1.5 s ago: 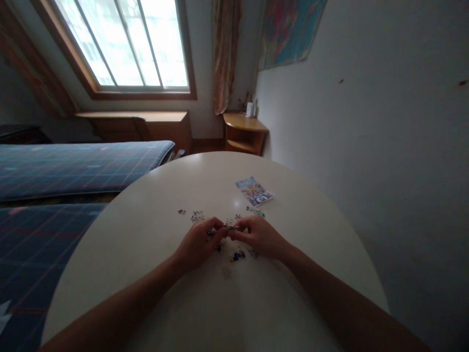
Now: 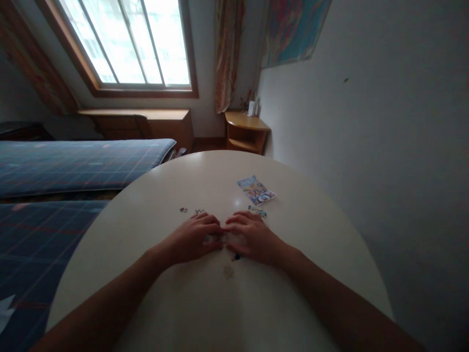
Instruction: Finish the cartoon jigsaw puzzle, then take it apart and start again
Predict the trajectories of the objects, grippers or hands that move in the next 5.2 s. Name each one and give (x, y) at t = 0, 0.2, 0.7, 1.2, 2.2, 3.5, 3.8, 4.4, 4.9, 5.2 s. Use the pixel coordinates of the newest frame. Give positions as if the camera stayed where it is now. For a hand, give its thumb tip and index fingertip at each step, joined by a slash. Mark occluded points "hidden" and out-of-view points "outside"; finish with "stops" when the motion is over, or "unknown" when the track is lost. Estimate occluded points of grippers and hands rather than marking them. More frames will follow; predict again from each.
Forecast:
pile of jigsaw puzzle pieces: (221, 233) (219, 234) (213, 228) (212, 225) (208, 224) (167, 200) (161, 207) stops
cartoon reference picture card: (256, 190) (256, 190) (256, 190) (256, 190) (254, 189) (245, 189) (230, 183) stops
left hand: (220, 245)/(224, 237) (217, 239)/(220, 238) (206, 216)/(207, 214) (208, 219)/(211, 207) (249, 261)/(257, 239) (184, 198)/(183, 189) (199, 224)/(203, 205) (214, 209)/(213, 196) (224, 221)/(223, 204) unknown
right hand: (229, 244)/(223, 230) (223, 242)/(221, 234) (225, 236)/(222, 234) (216, 257)/(213, 231) (257, 205)/(253, 194) (235, 211)/(243, 195) (219, 200)/(229, 186) (232, 212)/(236, 195) (236, 218)/(239, 201) (236, 218)/(239, 201)

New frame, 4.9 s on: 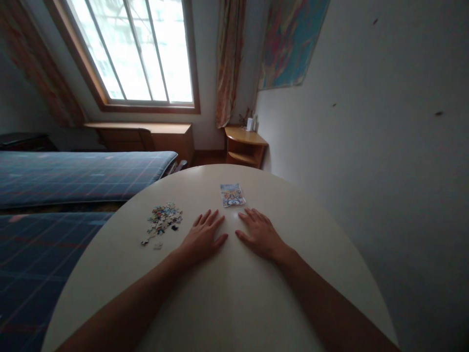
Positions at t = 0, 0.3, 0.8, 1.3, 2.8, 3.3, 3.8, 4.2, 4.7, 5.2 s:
pile of jigsaw puzzle pieces: (164, 220) (164, 220) (164, 220) (164, 220) (226, 243) (220, 241) (225, 241) (228, 244) stops
right hand: (237, 231)/(239, 214) (237, 232)/(239, 215) (237, 231)/(239, 215) (237, 231)/(239, 214) (245, 223)/(240, 215) (240, 228)/(232, 223) (240, 236)/(235, 231) (244, 233)/(244, 234) (240, 245)/(236, 238) (246, 235)/(243, 232)

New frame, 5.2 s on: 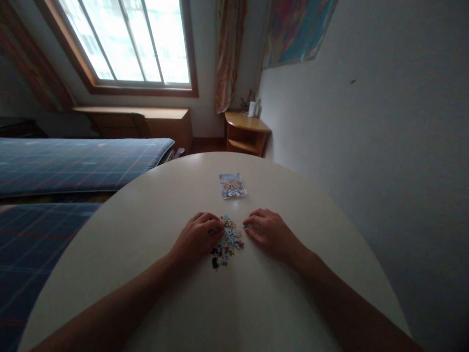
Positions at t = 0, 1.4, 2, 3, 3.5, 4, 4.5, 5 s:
pile of jigsaw puzzle pieces: (227, 240) (220, 239) (225, 237) (221, 233) (221, 232) (220, 240) stops
left hand: (222, 232)/(223, 232) (215, 221)/(214, 222) (230, 237)/(229, 238) (238, 262)/(246, 258) (241, 279)/(238, 274) (204, 231)/(205, 225) (200, 223)/(202, 224) (195, 214)/(198, 214)
right hand: (246, 230)/(244, 226) (236, 247)/(234, 236) (247, 255)/(246, 247) (246, 246)/(242, 237) (247, 247)/(251, 247) (250, 241)/(248, 245) (235, 227)/(232, 220) (234, 226)/(233, 225)

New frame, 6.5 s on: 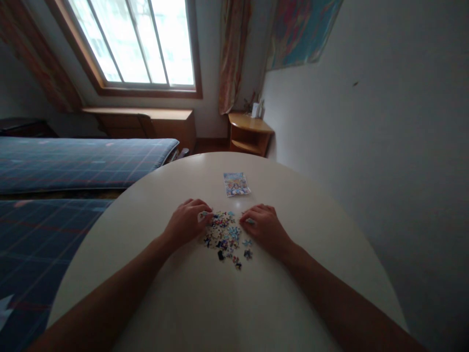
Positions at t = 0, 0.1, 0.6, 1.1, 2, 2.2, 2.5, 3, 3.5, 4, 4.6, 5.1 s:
left hand: (213, 215)/(211, 215) (214, 220)/(212, 218) (208, 221)/(209, 223) (190, 232)/(193, 236) (192, 221)/(194, 224) (197, 217)/(197, 217) (202, 217)/(203, 217) (203, 222)/(204, 225) (209, 234)/(210, 235) (201, 222)/(203, 225) (203, 241)/(204, 240) (198, 238)/(202, 239)
right hand: (242, 221)/(242, 223) (241, 223)/(239, 223) (236, 231)/(231, 226) (244, 225)/(238, 220) (243, 231)/(239, 229) (245, 236)/(242, 233) (244, 229)/(243, 229) (248, 228)/(247, 229) (241, 226)/(240, 227) (234, 226)/(229, 220) (236, 225)/(232, 222) (243, 215)/(238, 213)

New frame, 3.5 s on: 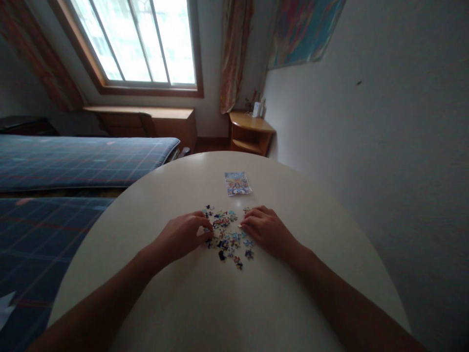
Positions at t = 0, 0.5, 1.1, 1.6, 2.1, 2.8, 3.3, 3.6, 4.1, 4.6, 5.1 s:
left hand: (210, 233)/(211, 235) (202, 221)/(203, 224) (204, 240)/(205, 239) (198, 238)/(203, 238) (200, 236)/(203, 237) (202, 236)/(206, 239) (206, 226)/(206, 233) (205, 220)/(202, 226) (198, 214)/(196, 220) (194, 210)/(191, 217) (190, 211)/(184, 221)
right hand: (242, 226)/(241, 226) (235, 226)/(230, 219) (237, 224)/(233, 221) (244, 215)/(239, 212) (248, 219)/(242, 215) (216, 246)/(217, 232) (221, 237)/(221, 236) (225, 230)/(224, 230) (261, 223)/(261, 225) (265, 221)/(268, 222) (270, 217)/(270, 222)

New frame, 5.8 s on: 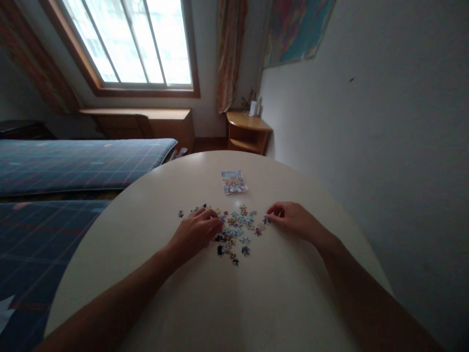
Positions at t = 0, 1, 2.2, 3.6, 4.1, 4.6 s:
pile of jigsaw puzzle pieces: (232, 230) (232, 230) (210, 225) (204, 208) stops
left hand: (221, 226)/(222, 227) (220, 218)/(219, 220) (204, 208)/(201, 195) (194, 218)/(193, 197) (191, 222)/(193, 220) (195, 227)/(194, 225)
right hand: (269, 216)/(268, 217) (262, 223)/(261, 221) (201, 250)/(210, 209) (202, 256)/(196, 235) (206, 253)/(202, 236) (207, 248)/(202, 229)

